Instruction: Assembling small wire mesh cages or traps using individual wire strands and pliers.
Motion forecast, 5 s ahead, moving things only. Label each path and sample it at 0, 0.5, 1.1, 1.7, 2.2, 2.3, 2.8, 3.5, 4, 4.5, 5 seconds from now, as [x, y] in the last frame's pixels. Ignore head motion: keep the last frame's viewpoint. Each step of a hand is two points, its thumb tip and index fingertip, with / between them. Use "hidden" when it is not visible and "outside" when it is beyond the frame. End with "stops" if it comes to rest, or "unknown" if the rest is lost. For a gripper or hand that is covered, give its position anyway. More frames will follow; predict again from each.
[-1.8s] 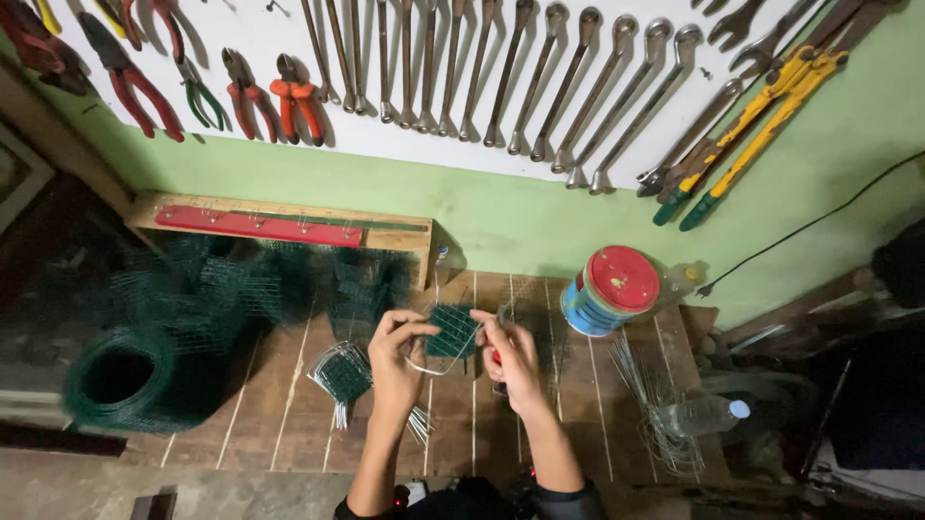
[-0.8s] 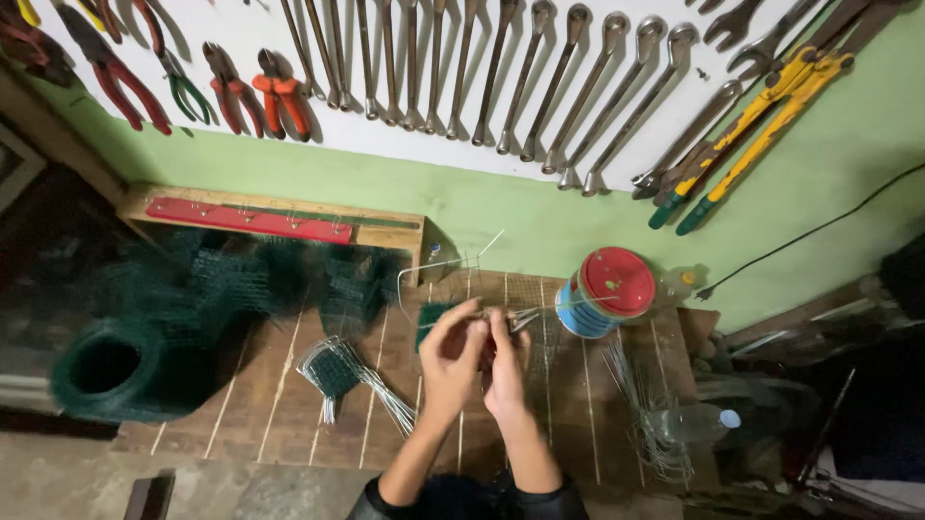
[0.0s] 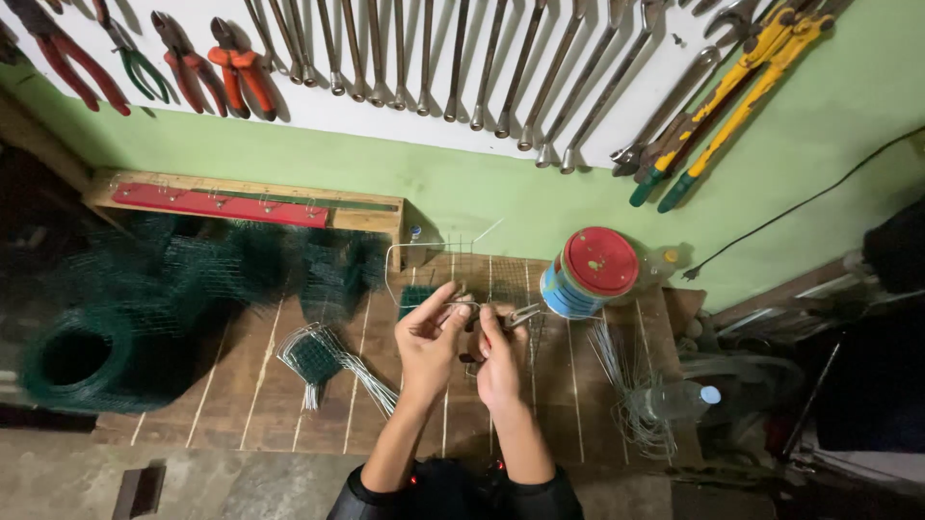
bent wire frame with mesh panel: [439, 272] [452, 274] [450, 271] [446, 276] [454, 286] [454, 289] [436, 275] [441, 288] [440, 276] [453, 282] [439, 287]
red-handled pliers: [500, 328] [506, 327] [507, 325] [509, 323] [512, 322] [514, 323] [488, 316] [478, 323] [494, 312] [515, 297] [493, 317]
left hand: [464, 312]/[454, 285] [470, 311]/[464, 287] [470, 305]/[461, 282] [469, 310]/[460, 290] [477, 313]/[472, 298] [480, 313]/[476, 302] [461, 300]/[455, 284] [465, 307]/[461, 296] [460, 311]/[454, 289] [471, 321]/[467, 294] [465, 321]/[460, 301]
right hand: [487, 310]/[488, 315] [491, 311]/[494, 317] [492, 310]/[493, 314] [484, 310]/[488, 307] [491, 310]/[489, 312] [493, 307]/[493, 310] [490, 315]/[476, 306] [480, 312]/[463, 315] [481, 311]/[486, 294] [488, 317]/[498, 291] [480, 320]/[485, 304]

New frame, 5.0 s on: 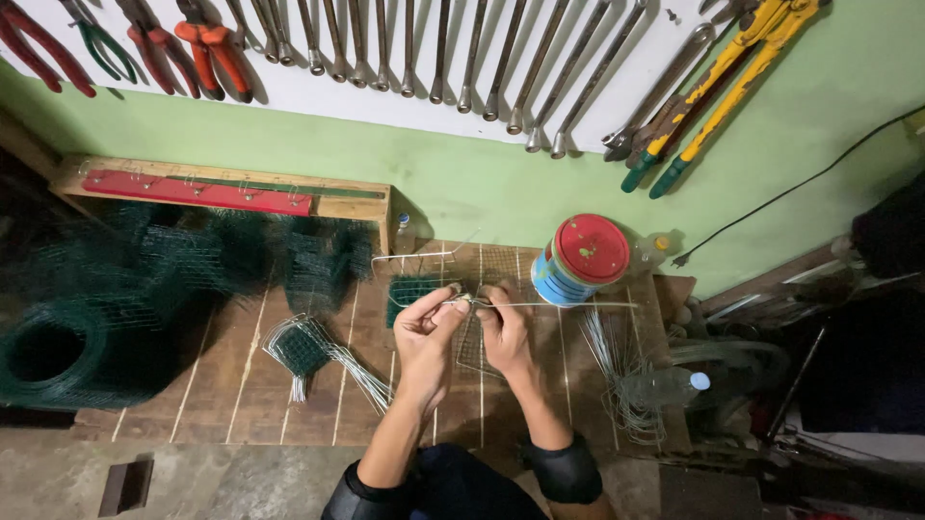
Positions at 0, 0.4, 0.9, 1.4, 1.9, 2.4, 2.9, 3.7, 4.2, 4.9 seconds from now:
bent wire frame with mesh panel: [434, 276] [444, 274] [445, 280] [440, 289] [425, 283] [399, 270] [422, 282] [444, 295] [444, 320] [449, 274]
red-handled pliers: [490, 305] [506, 296] [498, 306] [490, 314] [460, 326] [457, 330] [475, 337] [480, 328] [491, 323] [486, 329]
left hand: [461, 309]/[455, 289] [469, 316]/[462, 294] [468, 319]/[459, 300] [466, 314]/[459, 306] [441, 309]/[438, 295] [420, 311]/[412, 284] [425, 321]/[395, 278] [400, 313]/[386, 275] [410, 317]/[414, 298] [443, 304]/[430, 300]
right hand: [477, 309]/[481, 292] [481, 313]/[490, 291] [482, 318]/[487, 300] [475, 313]/[482, 304] [456, 318]/[447, 310] [435, 335]/[447, 312] [472, 319]/[462, 321] [467, 317]/[463, 319] [469, 320]/[472, 319] [466, 318]/[472, 302]

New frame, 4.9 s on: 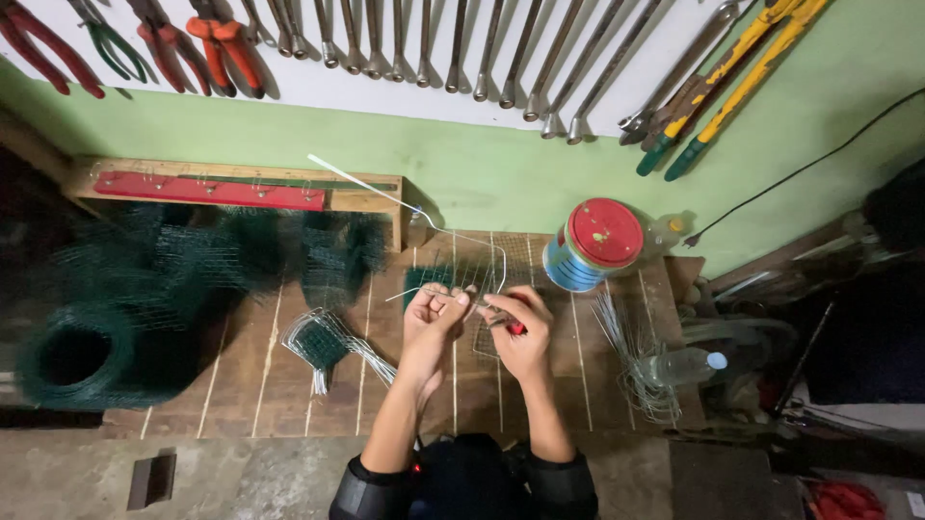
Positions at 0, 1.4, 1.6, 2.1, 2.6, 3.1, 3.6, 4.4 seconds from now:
bent wire frame with mesh panel: [465, 267] [488, 263] [485, 266] [468, 266] [462, 258] [454, 262] [446, 265] [427, 265]
red-handled pliers: [504, 321] [538, 305] [535, 308] [524, 303] [508, 297] [499, 300] [485, 306] [468, 307]
left hand: [460, 297]/[447, 294] [500, 293]/[474, 290] [498, 293]/[473, 292] [491, 294]/[472, 291] [483, 286]/[464, 289] [474, 289]/[452, 293] [463, 293]/[440, 297] [438, 298]/[416, 296]
right hand: [484, 310]/[490, 294] [511, 296]/[524, 284] [511, 296]/[514, 291] [506, 291]/[507, 290] [513, 295]/[509, 284] [495, 299]/[493, 298] [483, 301]/[477, 297] [457, 301]/[466, 291]

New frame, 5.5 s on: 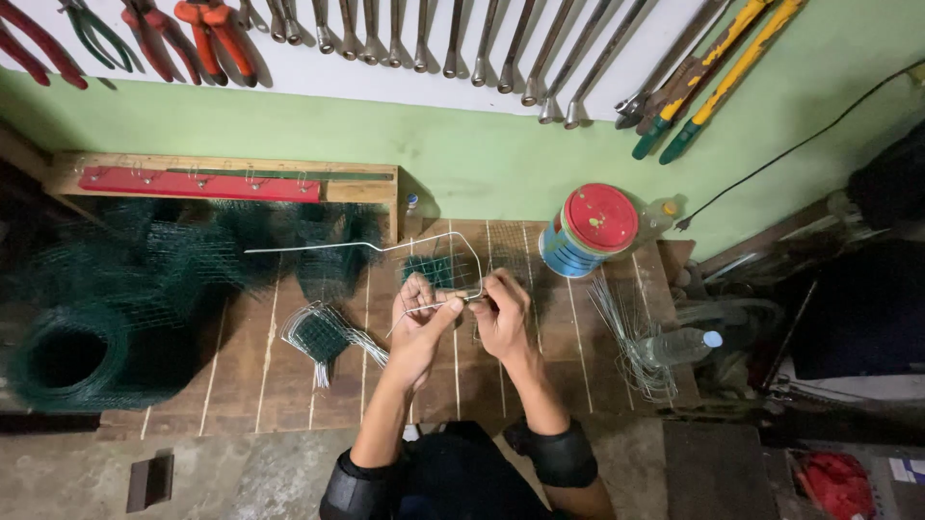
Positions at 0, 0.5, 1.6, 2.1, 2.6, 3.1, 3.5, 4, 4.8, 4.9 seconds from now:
bent wire frame with mesh panel: [439, 267] [440, 273] [451, 275] [446, 270] [437, 275] [454, 274] [454, 275] [451, 273] [468, 276] [467, 274]
red-handled pliers: [484, 302] [483, 310] [491, 315] [495, 315] [491, 308] [494, 300] [496, 303] [485, 319] [506, 315] [509, 312]
left hand: [457, 303]/[433, 296] [460, 304]/[434, 301] [457, 306]/[441, 300] [448, 300]/[434, 295] [439, 297]/[423, 292] [446, 305]/[437, 296] [445, 307]/[435, 297] [454, 306]/[434, 293] [440, 307]/[431, 293] [428, 305]/[420, 290]
right hand: [467, 300]/[481, 289] [472, 305]/[473, 304] [501, 303]/[486, 307] [507, 300]/[484, 304] [476, 313]/[483, 290] [463, 318]/[479, 293] [460, 318]/[480, 293] [466, 312]/[481, 312] [488, 301]/[491, 318] [493, 300]/[497, 316]

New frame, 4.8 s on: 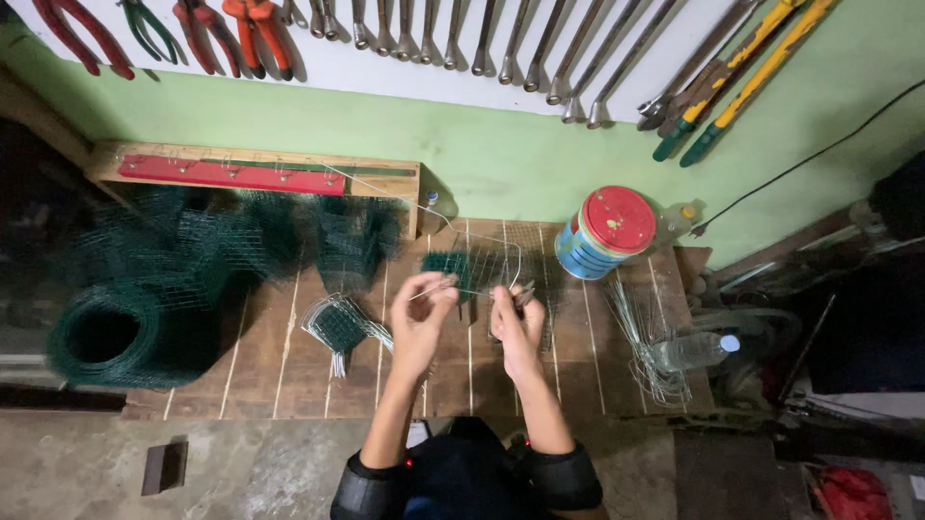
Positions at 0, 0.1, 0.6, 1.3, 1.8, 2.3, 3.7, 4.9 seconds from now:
bent wire frame with mesh panel: [481, 264] [480, 263] [488, 263] [518, 260] [528, 257] [545, 251] [557, 257] [561, 251]
red-handled pliers: [517, 305] [521, 302] [531, 297] [561, 299] [574, 295] [598, 293] stops
left hand: [452, 294]/[444, 280] [441, 292]/[434, 277] [460, 305]/[458, 280] [486, 289]/[484, 281] [491, 287]/[492, 276] [534, 292]/[531, 265] [531, 283]/[527, 273] [533, 281]/[520, 258]
right hand: [500, 291]/[503, 307] [505, 289]/[509, 306] [513, 288]/[519, 304] [542, 287]/[546, 304] [554, 285]/[564, 305] [579, 278]/[578, 294] [578, 284]/[583, 304] [584, 278]/[588, 300]

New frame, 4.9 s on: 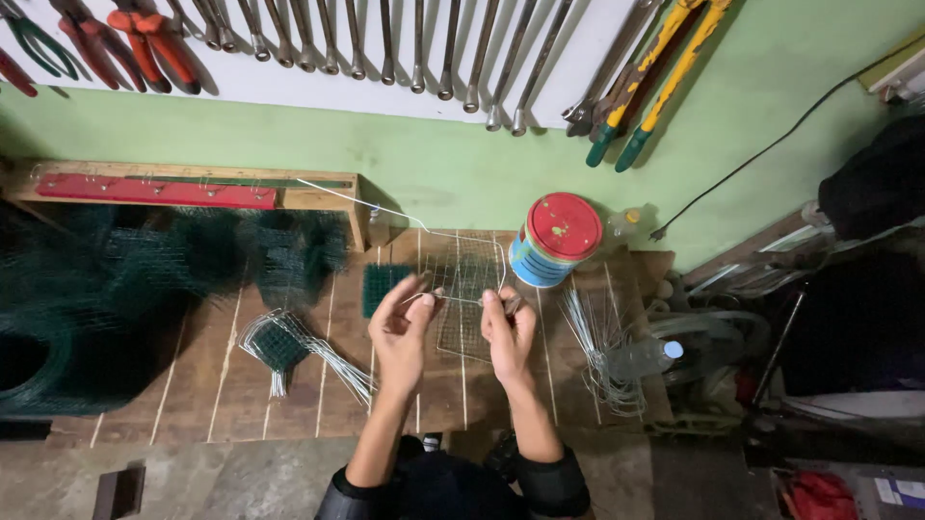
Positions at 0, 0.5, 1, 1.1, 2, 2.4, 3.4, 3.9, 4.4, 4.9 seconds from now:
bent wire frame with mesh panel: [462, 269] [451, 270] [438, 265] [436, 264] [432, 254] [430, 247] [416, 246] [420, 266] [416, 233] [396, 250]
red-handled pliers: [507, 311] [495, 309] [474, 302] [469, 303] [471, 291] [460, 298] [455, 293] [467, 268] [461, 266] [431, 302]
left hand: [431, 302]/[419, 278] [442, 314]/[437, 282] [430, 295]/[422, 276] [427, 289]/[420, 275] [431, 298]/[423, 266] [429, 283]/[419, 259] [398, 277]/[391, 259] [374, 272]/[379, 235] [374, 263]/[335, 212] [371, 278]/[365, 259]
right hand: [490, 296]/[495, 319] [477, 296]/[484, 314] [456, 287]/[460, 308] [450, 286]/[457, 308] [454, 280]/[457, 299] [444, 280]/[446, 300] [437, 282]/[439, 297] [456, 247]/[440, 249] [456, 242]/[440, 257] [434, 272]/[421, 284]

